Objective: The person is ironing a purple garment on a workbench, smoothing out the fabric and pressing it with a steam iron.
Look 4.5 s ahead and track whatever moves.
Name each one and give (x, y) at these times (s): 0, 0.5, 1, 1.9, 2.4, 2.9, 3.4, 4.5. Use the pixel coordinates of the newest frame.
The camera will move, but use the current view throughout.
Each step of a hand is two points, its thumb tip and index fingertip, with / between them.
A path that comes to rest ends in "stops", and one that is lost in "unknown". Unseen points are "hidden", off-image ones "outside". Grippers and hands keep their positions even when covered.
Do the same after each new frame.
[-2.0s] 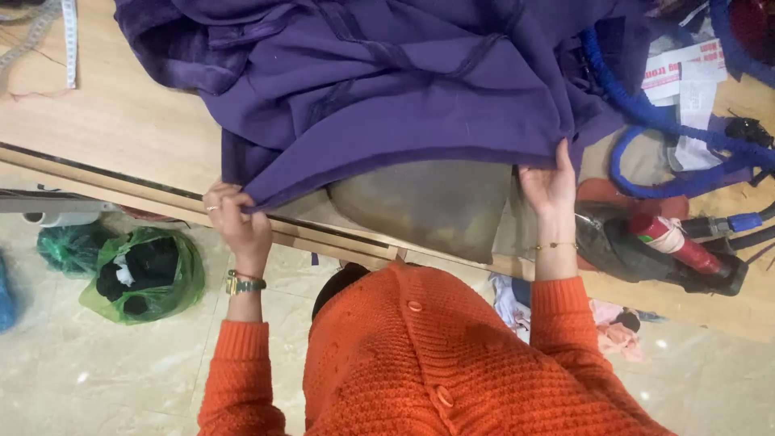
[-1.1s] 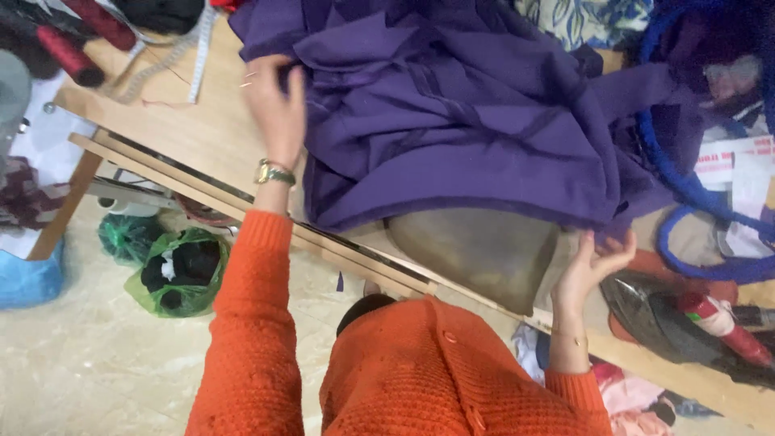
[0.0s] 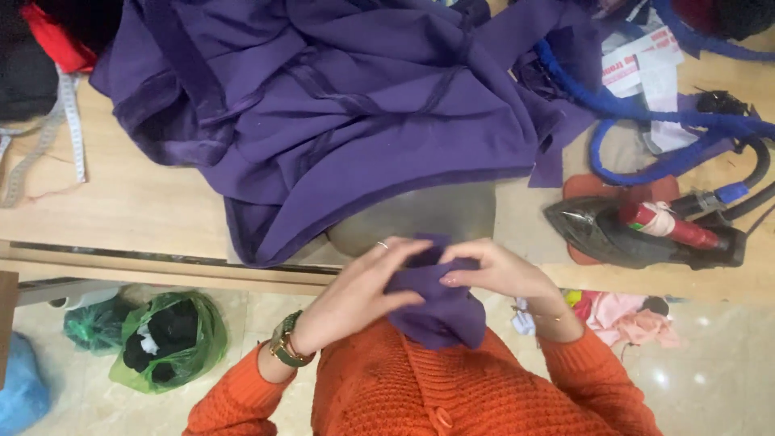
large purple garment: (327, 109) (327, 109) (327, 109) (347, 111) (328, 107) stops
purple fabric scrap (press cloth): (438, 294) (456, 246) (448, 210) (452, 237) (464, 260) (438, 201) (413, 195) (413, 195)
steam iron with red handle and blue hose: (638, 233) (638, 233) (638, 233) (638, 233) (638, 233) (638, 233) (634, 232) (485, 206)
left hand: (420, 302)/(433, 245) (396, 244)/(382, 234) (399, 219)/(399, 220) (321, 194)/(309, 192) (411, 267)/(417, 249) (401, 227)/(392, 203) (323, 208)/(309, 190) (297, 225)/(280, 216)
right hand: (443, 284)/(439, 276) (533, 211)/(531, 206) (500, 173)/(508, 145) (479, 262)/(487, 258) (515, 259)/(508, 248) (469, 184)/(467, 152) (635, 242)/(645, 214) (459, 201)/(494, 183)

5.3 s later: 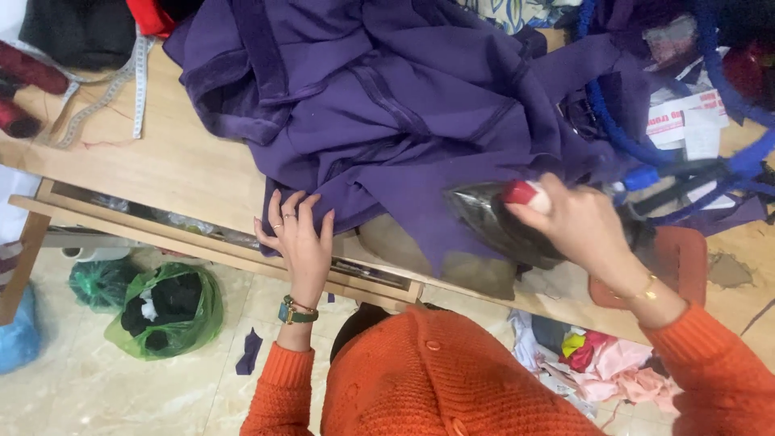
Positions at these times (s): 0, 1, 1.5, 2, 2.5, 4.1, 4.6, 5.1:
large purple garment: (381, 97) (381, 97) (381, 97) (381, 97) (388, 113) (439, 45) (419, 60) (430, 111)
purple fabric scrap (press cloth): (442, 203) (442, 203) (472, 211) (570, 250) stops
steam iron with red handle and blue hose: (533, 222) (547, 224) (657, 277) (681, 280) (689, 285) stops
left hand: (331, 213)/(318, 200) (384, 179)/(377, 169) (470, 195)/(460, 206) (564, 276)/(563, 257) (410, 239)/(397, 202) outside/(229, 14) (289, 111)/(304, 113) (352, 235)/(366, 228)
right hand: (506, 214)/(543, 202) (525, 222)/(560, 206) (676, 250)/(678, 264) (690, 254)/(693, 271) (530, 217)/(528, 189) outside (714, 57)/(729, 14) (628, 185)/(621, 147)

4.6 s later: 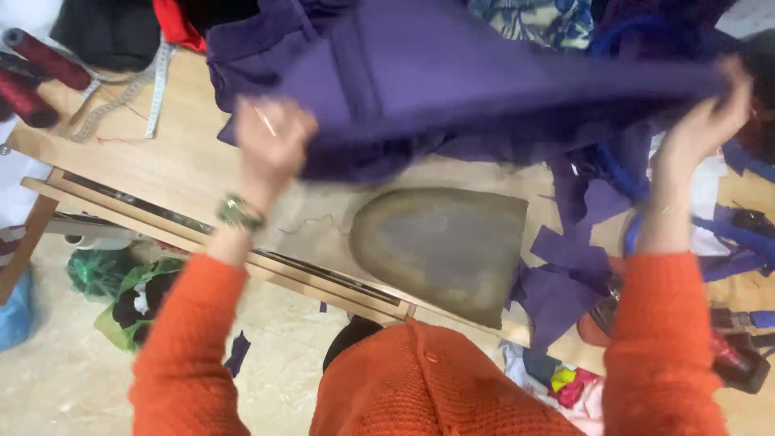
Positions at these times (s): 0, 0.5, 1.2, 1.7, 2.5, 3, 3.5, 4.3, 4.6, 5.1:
large purple garment: (424, 79) (431, 129) stops
purple fabric scrap (press cloth): (557, 281) (557, 281) (560, 274) (514, 271) (509, 275) (458, 229) (451, 231) stops
steam iron with red handle and blue hose: (678, 333) (678, 333) (678, 333) (678, 333) (678, 333) (678, 333) (657, 314) (463, 230) (494, 226) (527, 220)
left hand: (292, 117)/(307, 120) (343, 242)/(358, 237) (401, 255)/(378, 217) (476, 319)/(478, 297) (439, 263)/(428, 255) (400, 227)/(381, 210) (445, 265)/(435, 222) (378, 261)/(357, 231) (372, 256)/(355, 229) (370, 258)/(353, 231)
right hand: (711, 101)/(727, 61) (623, 218)/(618, 180) (524, 293)/(533, 270) (473, 315)/(474, 294) (569, 260)/(567, 240) (525, 200)/(530, 170) (650, 323)/(657, 307) (436, 238)/(457, 212) (474, 233)/(496, 208) (515, 212)/(532, 195)

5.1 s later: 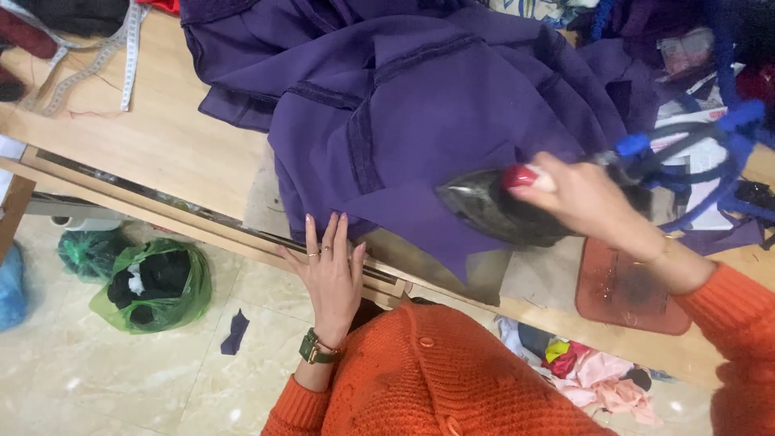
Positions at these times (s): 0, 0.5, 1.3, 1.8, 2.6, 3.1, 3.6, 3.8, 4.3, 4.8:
large purple garment: (418, 103) (418, 103) (418, 103) (418, 103) (430, 105) (425, 110) (446, 111) (438, 135) stops
purple fabric scrap (press cloth): (438, 212) (438, 212) (438, 212) (523, 232) (559, 256) (559, 256) (562, 245) (571, 244) (507, 262) (512, 310)
steam iron with red handle and blue hose: (527, 202) (441, 217) (571, 231) (661, 293) (682, 296) stops
left hand: (363, 242)/(345, 215) (337, 242)/(321, 220) (389, 206)/(378, 187) (565, 278)/(580, 266) (398, 227)/(398, 199) (315, 245)/(324, 225) (481, 239)/(483, 196) (467, 232)/(464, 190) (457, 260)/(466, 254) (462, 300)/(472, 295)
right hand: (514, 194)/(532, 175) (395, 229)/(419, 198) (570, 217)/(576, 215) (672, 273)/(673, 286) (545, 191)/(550, 172) (529, 223)/(529, 204) (536, 249)/(548, 232) (582, 255)/(594, 249) (466, 311)/(464, 286) (551, 326)/(541, 317)

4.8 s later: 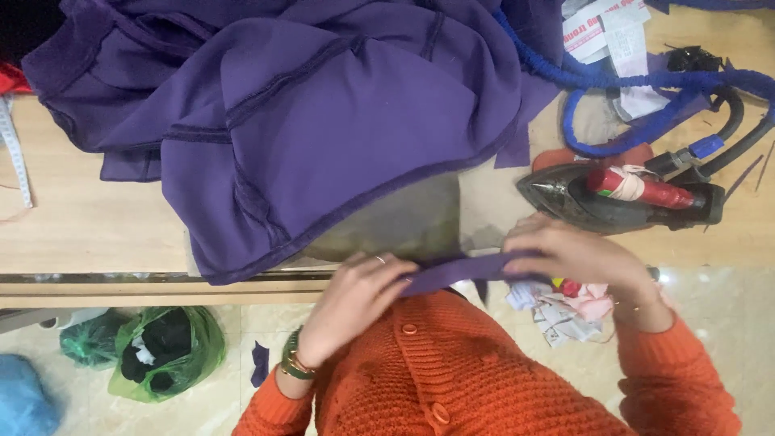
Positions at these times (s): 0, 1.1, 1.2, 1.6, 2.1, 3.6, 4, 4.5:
purple fabric scrap (press cloth): (460, 270) (404, 205) (404, 205) (404, 205) (404, 205) (404, 205) (443, 208) (574, 80)
steam iron with red handle and blue hose: (618, 196) (599, 203) (591, 202) (447, 190) (450, 188) (605, 203) (595, 218) (595, 218)
left hand: (407, 279)/(417, 270) (386, 232)/(361, 193) (368, 237)/(341, 204) (342, 244)/(309, 218) (322, 244)/(286, 222) (320, 210)/(314, 213) (471, 265)/(477, 256) (328, 265)/(331, 255)
right hand: (505, 271)/(496, 264) (598, 200)/(615, 156) (590, 192)/(602, 153) (436, 203)/(452, 171) (442, 198)/(464, 169) (621, 178)/(625, 174) (493, 237)/(491, 210) (614, 79)/(602, 47)

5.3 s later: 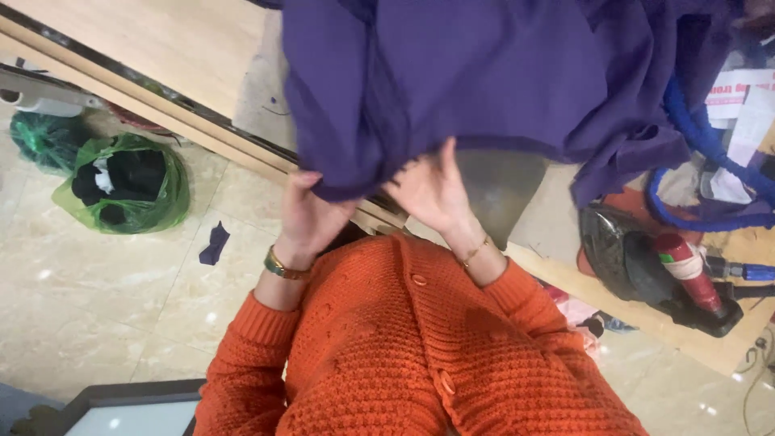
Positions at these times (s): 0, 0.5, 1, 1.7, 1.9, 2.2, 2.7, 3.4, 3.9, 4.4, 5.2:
large purple garment: (478, 79) (538, 76) (564, 78) outside (443, 26) (390, 54) (380, 83) (381, 61) stops
purple fabric scrap (press cloth): (630, 163) (630, 163) (630, 163) (630, 163) (630, 163) (630, 163) (630, 163) (630, 163) (661, 148) outside (593, 128)
left hand: (319, 173)/(338, 144) (346, 65)/(370, 66) (383, 78)/(382, 80) outside unknown
right hand: (449, 138)/(414, 151) (759, 189)/(739, 149) outside outside (755, 39)/(736, 6) (642, 118)/(624, 99) (603, 132)/(586, 120) (612, 174)/(628, 179) (667, 147)/(681, 146) (566, 175)/(572, 151) (542, 138)/(547, 136)

